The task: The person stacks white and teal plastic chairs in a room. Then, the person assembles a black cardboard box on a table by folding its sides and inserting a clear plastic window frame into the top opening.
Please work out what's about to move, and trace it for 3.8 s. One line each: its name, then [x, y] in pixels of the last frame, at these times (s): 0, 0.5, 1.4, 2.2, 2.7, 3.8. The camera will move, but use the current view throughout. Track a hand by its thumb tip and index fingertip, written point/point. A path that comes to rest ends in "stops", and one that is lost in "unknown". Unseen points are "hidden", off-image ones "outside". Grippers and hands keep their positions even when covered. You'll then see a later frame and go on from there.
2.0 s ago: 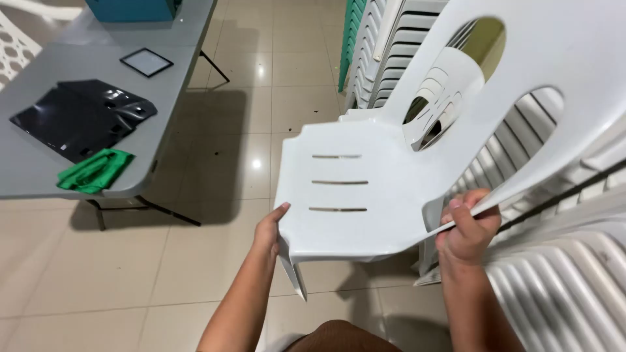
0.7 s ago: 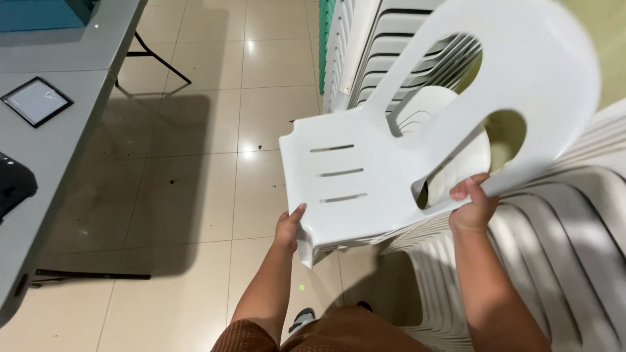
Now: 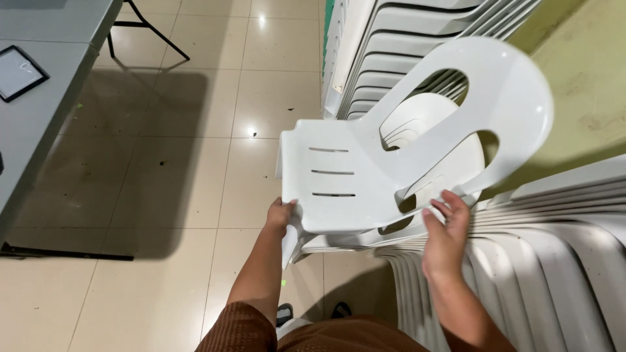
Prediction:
white plastic chair: [391, 161] [349, 181] [349, 181] hidden hidden hidden
left hand: [295, 201]/[292, 198] [287, 220]/[275, 201] outside outside unknown
right hand: [427, 213]/[444, 195] [397, 201]/[412, 184] outside/[158, 351] outside unknown

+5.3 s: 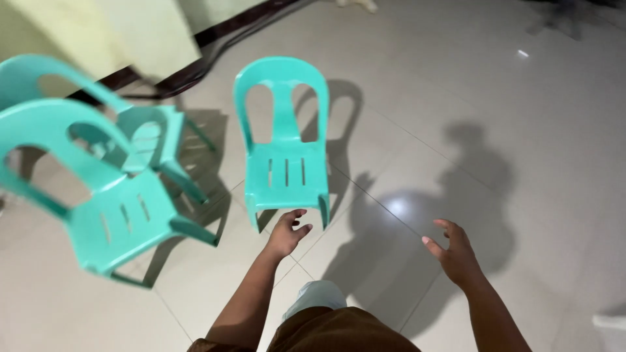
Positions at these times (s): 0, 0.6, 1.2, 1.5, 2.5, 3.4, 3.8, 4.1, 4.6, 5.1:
teal plastic chair: [286, 147] [286, 147] [273, 151] [263, 155] [211, 263] [175, 338] [158, 351] outside outside outside
teal plastic chair: [103, 196] [103, 196] [103, 196] [103, 196] [103, 196] [103, 196] [103, 196] [103, 196] outside outside
left hand: [310, 226]/[303, 212] [290, 183]/[276, 177] [275, 208]/[256, 217] [279, 216]/[262, 228] [203, 259]/[220, 249] outside/[124, 322] outside/[124, 330] outside/[131, 326] outside outside
right hand: [425, 239]/[438, 222] [345, 134]/[342, 121] [284, 116]/[284, 102] [274, 118]/[273, 108] [197, 260]/[213, 250] [122, 146]/[125, 151] [95, 146]/[97, 150] [68, 175]/[70, 171] [55, 179]/[37, 156] [38, 184]/[39, 171]

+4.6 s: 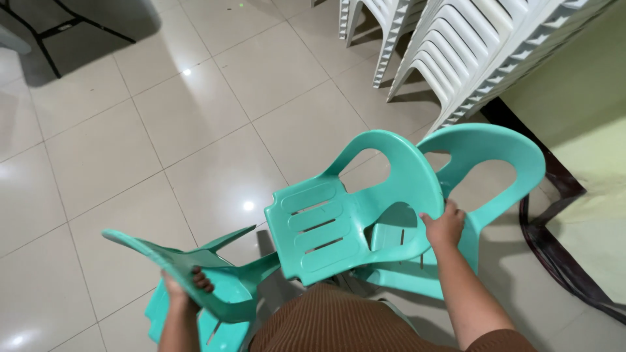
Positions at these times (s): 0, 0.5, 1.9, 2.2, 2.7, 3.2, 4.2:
teal plastic chair: [201, 288] [174, 260] [330, 195] [316, 179] [283, 181] [311, 175] [348, 179]
teal plastic chair: [352, 215] [361, 194] [380, 167] [366, 164] [352, 166] [373, 166] [358, 186]
light teal plastic chair: [450, 220] [450, 220] [450, 220] [450, 220] [450, 220] [450, 220] [444, 195]
left hand: [164, 264]/[193, 274] [125, 259]/[162, 273] [282, 135]/[321, 179] [275, 111]/[309, 156] [235, 100]/[279, 146] [351, 150]/[365, 175] [396, 218]/[384, 208]
right hand: [425, 213]/[455, 199] [428, 185]/[447, 180] [410, 194]/[422, 183] [392, 194]/[401, 179] [383, 189]/[391, 175] [381, 194]/[390, 184] [459, 144]/[460, 104]

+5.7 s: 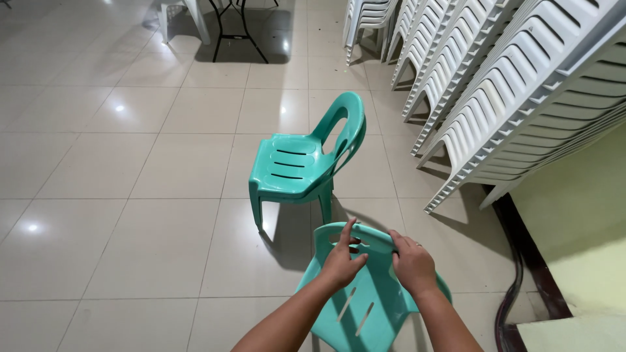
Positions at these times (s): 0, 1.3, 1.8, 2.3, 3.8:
light teal plastic chair: [372, 288] [257, 258] [250, 191] [333, 118] [329, 149]
left hand: [365, 257]/[351, 219] [267, 328]/[260, 324] [210, 259]/[215, 252] [280, 178]/[278, 175] [333, 141]/[335, 143]
right hand: [394, 253]/[390, 230] [291, 254]/[289, 248] [335, 245]/[314, 222] [470, 171]/[439, 156] [360, 123]/[378, 113]

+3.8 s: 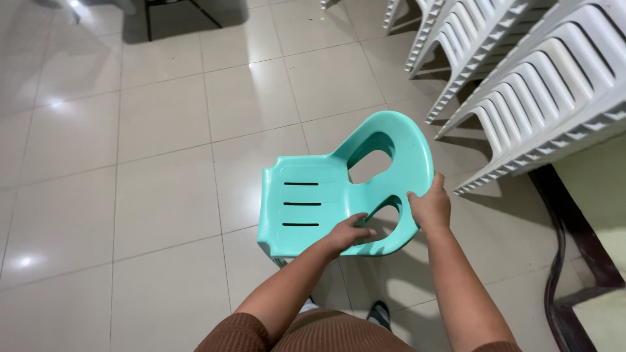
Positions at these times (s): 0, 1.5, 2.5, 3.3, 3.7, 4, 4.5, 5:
light teal plastic chair: [347, 196] [408, 217] [455, 219] [548, 217] [545, 202] [545, 202] [545, 202] hidden
left hand: [374, 232]/[367, 215] [516, 315]/[499, 275] outside/[601, 250] [603, 274]/[586, 248] [485, 262]/[468, 234] [408, 217]/[391, 194] [341, 126]/[324, 111] [284, 46]/[269, 36]
right hand: [406, 195]/[432, 175] [523, 234]/[543, 222] outside outside [574, 219]/[579, 187] [497, 177]/[495, 151] [432, 112]/[430, 94] [372, 17]/[369, 1]

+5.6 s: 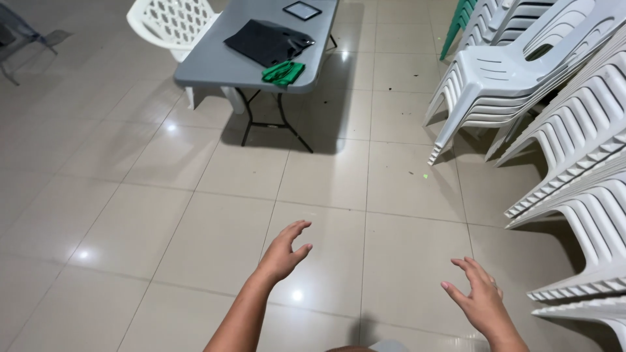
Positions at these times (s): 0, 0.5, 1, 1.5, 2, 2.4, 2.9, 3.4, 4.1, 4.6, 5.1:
flat black cardboard box: [268, 42] [268, 42] [268, 42] [268, 42] [268, 42] [259, 48] [245, 44] [261, 27] [255, 38] [254, 31] [253, 33]
left hand: [310, 247]/[309, 222] [333, 138]/[330, 124] [333, 76]/[329, 68] [345, 31]/[343, 26] [321, 38]/[314, 35] [284, 59]/[261, 58] [272, 56]/[247, 61] [294, 46]/[278, 42] [289, 63]/[279, 59] [291, 56]/[268, 54] [280, 63]/[267, 56]
right hand: [443, 284]/[455, 262] [440, 164]/[447, 149] [424, 96]/[431, 86] [417, 54]/[422, 46] [375, 23]/[373, 18] [348, 18]/[342, 14] [317, 16]/[309, 13] [305, 36]/[289, 34] [301, 46]/[285, 45] stops

